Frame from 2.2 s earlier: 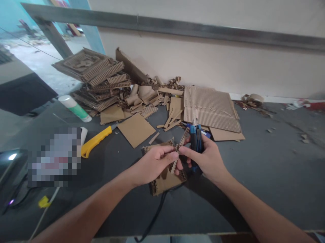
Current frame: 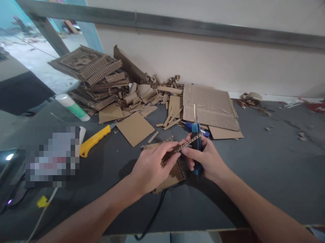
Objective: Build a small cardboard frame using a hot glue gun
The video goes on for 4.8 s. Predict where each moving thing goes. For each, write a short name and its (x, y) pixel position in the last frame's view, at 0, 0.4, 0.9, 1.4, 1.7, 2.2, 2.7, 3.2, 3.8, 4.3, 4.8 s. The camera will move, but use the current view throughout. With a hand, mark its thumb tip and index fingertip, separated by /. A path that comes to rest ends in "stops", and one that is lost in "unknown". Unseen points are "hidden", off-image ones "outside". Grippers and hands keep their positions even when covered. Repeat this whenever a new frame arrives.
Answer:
blue and black utility knife: (197, 141) (196, 141) (196, 141) (198, 142) (197, 141) (208, 134) (180, 145) (179, 146) stops
bunch of corrugated cardboard strips: (178, 148) (178, 146) (178, 146) (177, 146) (178, 145) (167, 139) (157, 140) stops
left hand: (179, 157)/(178, 144) (173, 152)/(176, 146) (173, 152)/(177, 146) (176, 152)/(174, 145) (175, 151)/(175, 144) (165, 144)/(166, 139) (160, 139)/(158, 137) (159, 139)/(159, 137) stops
right hand: (182, 149)/(185, 143) (182, 148)/(187, 141) (182, 146)/(185, 142) (184, 145)/(188, 142) (184, 144)/(187, 142) (206, 133)/(198, 130) (182, 151)/(177, 135) (181, 154)/(175, 137) stops

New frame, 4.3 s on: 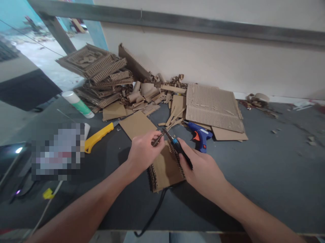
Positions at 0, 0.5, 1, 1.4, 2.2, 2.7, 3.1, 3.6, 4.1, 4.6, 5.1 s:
blue and black utility knife: (179, 148) (179, 147) (178, 148) (178, 148) (177, 149) (191, 137) (199, 143) (199, 137) (169, 113) (164, 116) (197, 115)
bunch of corrugated cardboard strips: (157, 140) (158, 140) (156, 139) (160, 142) (158, 142) (150, 136) (164, 147) (167, 152) (178, 160) (176, 152) (160, 133)
left hand: (161, 138)/(161, 136) (162, 138)/(163, 136) (160, 136)/(159, 135) (164, 139)/(164, 137) (164, 138)/(164, 137) (160, 132)/(158, 133) (173, 148)/(172, 147) (170, 153)/(171, 151) (175, 162)/(176, 160) (174, 155)/(174, 153) (165, 136)/(163, 137)
right hand: (184, 156)/(178, 140) (183, 154)/(178, 138) (183, 156)/(177, 140) (182, 155)/(176, 139) (181, 156)/(175, 141) (183, 145)/(184, 143) (184, 142)/(190, 142) (184, 141)/(191, 140) (166, 121)/(166, 118) (168, 121)/(164, 115) (182, 110)/(189, 110)

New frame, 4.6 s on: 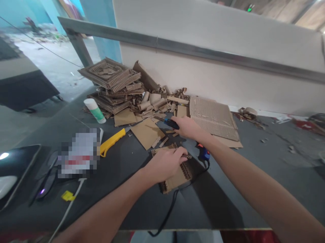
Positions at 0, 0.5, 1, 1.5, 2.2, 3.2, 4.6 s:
blue and black utility knife: (172, 124) (207, 125) (206, 130) (199, 137) (194, 142) stops
bunch of corrugated cardboard strips: (185, 156) (173, 139) (180, 148) (180, 146) (175, 150) (174, 148) (171, 149)
long narrow cardboard strip: hidden (189, 144) (188, 143) (186, 139) (185, 142) (184, 143) (182, 144)
cardboard frame base with corrugated edges: (173, 170) (173, 170) (173, 170) (173, 170) (170, 164) (169, 161) (172, 161)
left hand: (184, 159)/(184, 157) (178, 141)/(175, 142) (186, 150)/(184, 157) (188, 151)/(188, 156) (184, 154)/(187, 161) (178, 151)/(180, 154) (180, 158)/(178, 151)
right hand: (175, 128)/(171, 123) (196, 121)/(199, 120) (193, 131)/(198, 132) (190, 136)/(188, 136) (182, 148)/(186, 146) (182, 149)/(185, 146) (180, 150)/(185, 145)

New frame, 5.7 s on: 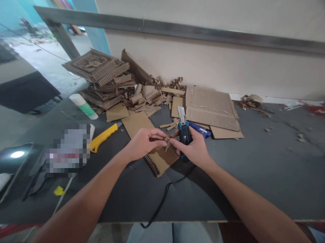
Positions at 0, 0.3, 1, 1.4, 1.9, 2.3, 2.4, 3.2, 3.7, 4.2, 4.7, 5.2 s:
left hand: (168, 143)/(168, 139) (169, 142)/(166, 143) (172, 146)/(166, 141) (172, 147)/(166, 143) (172, 149)/(166, 143) (172, 149)/(166, 144) (173, 148)/(166, 144) (172, 147)/(166, 143) (171, 146)/(167, 141) (173, 148)/(167, 142) (174, 150)/(166, 145) (174, 150)/(163, 146)
right hand: (171, 140)/(177, 136) (170, 140)/(177, 136) (170, 141)/(177, 137) (169, 143)/(176, 137) (169, 143)/(175, 138) (169, 146)/(176, 138) (169, 146)/(176, 138) (169, 143)/(177, 137) (170, 143)/(176, 137) (170, 143)/(175, 137) stops

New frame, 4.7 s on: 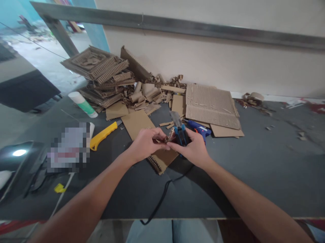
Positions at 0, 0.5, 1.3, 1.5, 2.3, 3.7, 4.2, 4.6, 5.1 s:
blue and black utility knife: (181, 134) (183, 132) (185, 132) (184, 133) (189, 128) (175, 134) (175, 133) (173, 133) (172, 135)
bunch of corrugated cardboard strips: (163, 140) (163, 141) (169, 147) (169, 150) (171, 142) (153, 133) stops
long narrow cardboard strip: (171, 135) (171, 135) (171, 135) (172, 137) (176, 130) (162, 122) (162, 121) (162, 121) hidden
left hand: (173, 148)/(165, 144) (173, 148)/(163, 145) (174, 154)/(166, 149) (174, 157)/(168, 152) (176, 145)/(168, 141) (159, 131)/(155, 131) (159, 130)/(157, 128) stops
right hand: (168, 144)/(174, 139) (168, 143)/(175, 136) (172, 143)/(178, 136) (172, 148)/(177, 138) (175, 139)/(183, 131) (177, 140)/(174, 135) (177, 139)/(174, 134) (177, 140)/(175, 136) (176, 141)/(174, 138)

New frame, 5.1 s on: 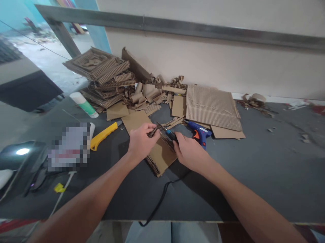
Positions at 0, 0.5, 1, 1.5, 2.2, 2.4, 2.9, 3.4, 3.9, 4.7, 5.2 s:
blue and black utility knife: (172, 136) (172, 136) (172, 135) (172, 135) (170, 131) (169, 131) (167, 132) (166, 133) (166, 131) (189, 121) (207, 115)
bunch of corrugated cardboard strips: (152, 132) (150, 131) (155, 134) (152, 130) (147, 125) (147, 126) (148, 126) (146, 125) (154, 127) (139, 120) (170, 121)
left hand: (157, 131)/(156, 129) (156, 129)/(154, 127) (159, 131)/(158, 127) (159, 128)/(156, 126) (153, 124)/(150, 122) (152, 125)/(150, 123) (153, 125)/(150, 123) (150, 124)/(149, 122) (157, 127)/(155, 125) (146, 118)/(144, 119) (174, 123)/(167, 125)
right hand: (175, 142)/(174, 139) (176, 142)/(174, 142) (175, 143)/(174, 142) (175, 142)/(174, 140) (176, 141)/(169, 126) (174, 139)/(170, 125) (172, 141)/(169, 126) (172, 142)/(168, 128) (172, 141)/(169, 127) (186, 128)/(186, 124) (200, 121)/(201, 124)

